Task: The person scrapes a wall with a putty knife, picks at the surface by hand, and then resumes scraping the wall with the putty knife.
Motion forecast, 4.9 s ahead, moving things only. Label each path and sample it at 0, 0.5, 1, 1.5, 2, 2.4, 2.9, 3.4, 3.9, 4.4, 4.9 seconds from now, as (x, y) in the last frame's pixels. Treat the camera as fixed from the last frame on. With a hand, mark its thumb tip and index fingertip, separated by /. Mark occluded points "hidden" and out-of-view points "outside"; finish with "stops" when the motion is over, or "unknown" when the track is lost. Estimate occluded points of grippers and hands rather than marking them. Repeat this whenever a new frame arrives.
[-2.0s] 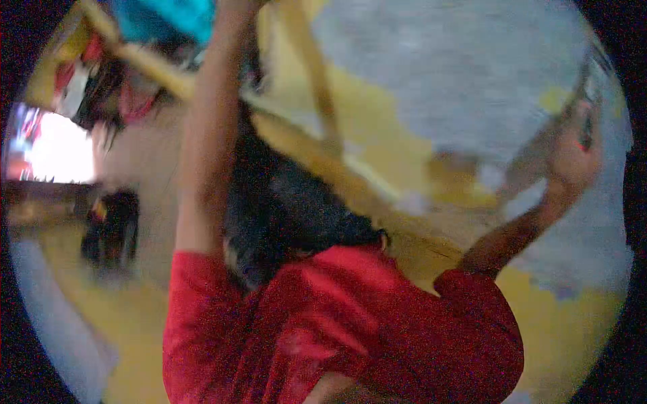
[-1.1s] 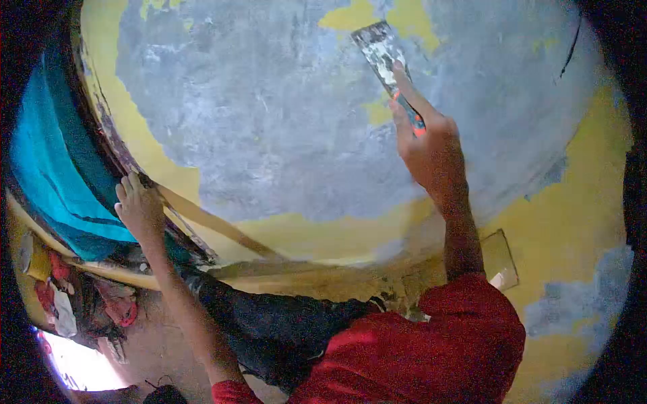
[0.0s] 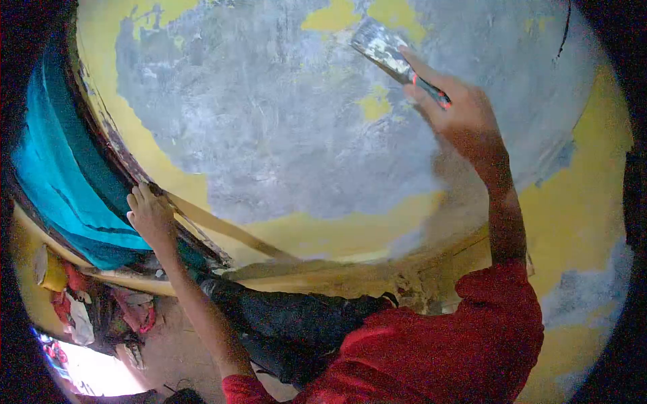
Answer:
putty knife with orange and grey handle: (396, 62) (401, 58) (400, 57) (403, 55) (416, 70) (461, 116) (445, 95) (441, 108) (442, 104) (441, 102) (439, 94)
right hand: (415, 89)/(409, 57) (416, 81)/(404, 49) (418, 81)/(404, 47) (417, 77)/(405, 48) (433, 101)/(429, 60) (467, 146)/(469, 118) (451, 126)/(451, 103) (444, 133)/(448, 106) (441, 133)/(445, 108) (439, 131)/(445, 108) (443, 121)/(445, 95)

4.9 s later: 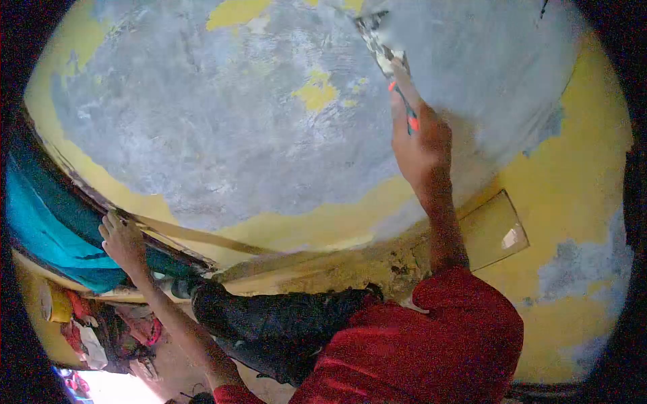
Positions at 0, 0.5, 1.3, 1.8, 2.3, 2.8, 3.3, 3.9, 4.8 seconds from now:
putty knife with orange and grey handle: (388, 64) (385, 46) (375, 45) (359, 50) (349, 45) (344, 57) (339, 50) (375, 12) outside
left hand: (124, 220)/(113, 216) (125, 221)/(112, 213) (125, 222)/(114, 215) (123, 222)/(111, 215) (123, 222)/(111, 215) (123, 222)/(113, 217) (122, 222)/(113, 219) (123, 224)/(113, 219) (225, 216)/(221, 216)
right hand: (398, 97)/(397, 64) (393, 78)/(393, 49) (384, 79)/(381, 48) (369, 79)/(366, 43) (358, 77)/(361, 42) (354, 85)/(355, 53) (353, 89)/(355, 47) (434, 35)/(432, 16) unknown

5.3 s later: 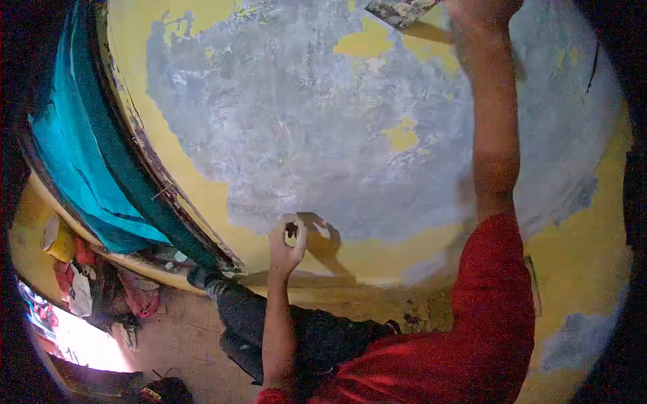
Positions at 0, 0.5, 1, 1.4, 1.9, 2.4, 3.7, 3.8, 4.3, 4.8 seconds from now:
putty knife with orange and grey handle: (420, 6) (415, 11) (425, 7) outside (427, 2) outside outside outside outside outside

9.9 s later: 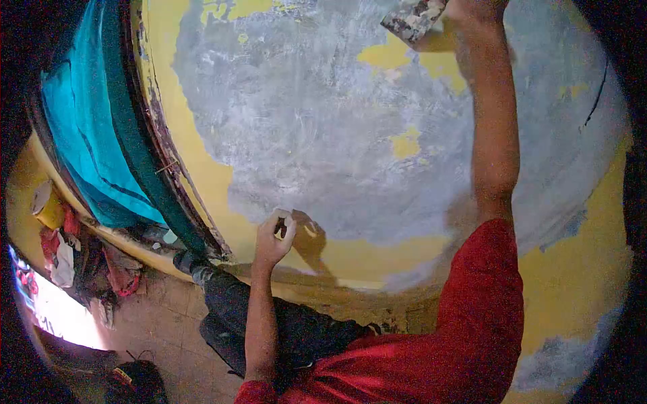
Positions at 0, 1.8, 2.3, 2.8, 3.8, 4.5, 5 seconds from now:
putty knife with orange and grey handle: (429, 10) hidden hidden (430, 31) (432, 33) (431, 32) (452, 123)

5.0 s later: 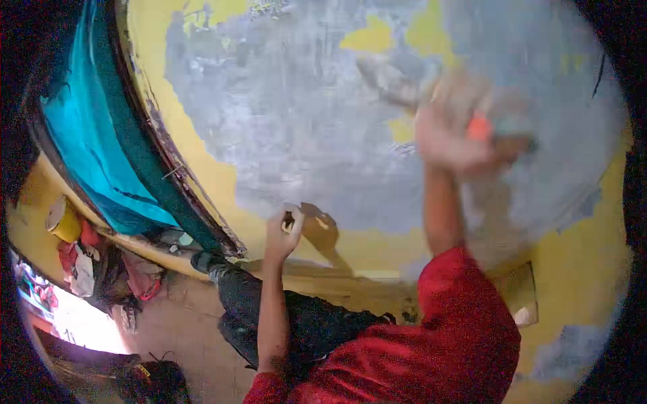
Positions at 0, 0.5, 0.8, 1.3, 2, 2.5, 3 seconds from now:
putty knife with orange and grey handle: (440, 101) (304, 222) (272, 174) (287, 94) (299, 78) (306, 69) (323, 69)
left hand: (302, 216)/(300, 214) (297, 232)/(302, 222) (275, 203)/(259, 175) (272, 118)/(273, 92) (282, 102)/(281, 85) (294, 91)/(290, 78) (306, 96)/(298, 88)
right hand: (510, 135)/(466, 125) (299, 271)/(297, 248) (341, 233)/(359, 191) (407, 183)/(427, 164) (409, 186)/(423, 171) stops

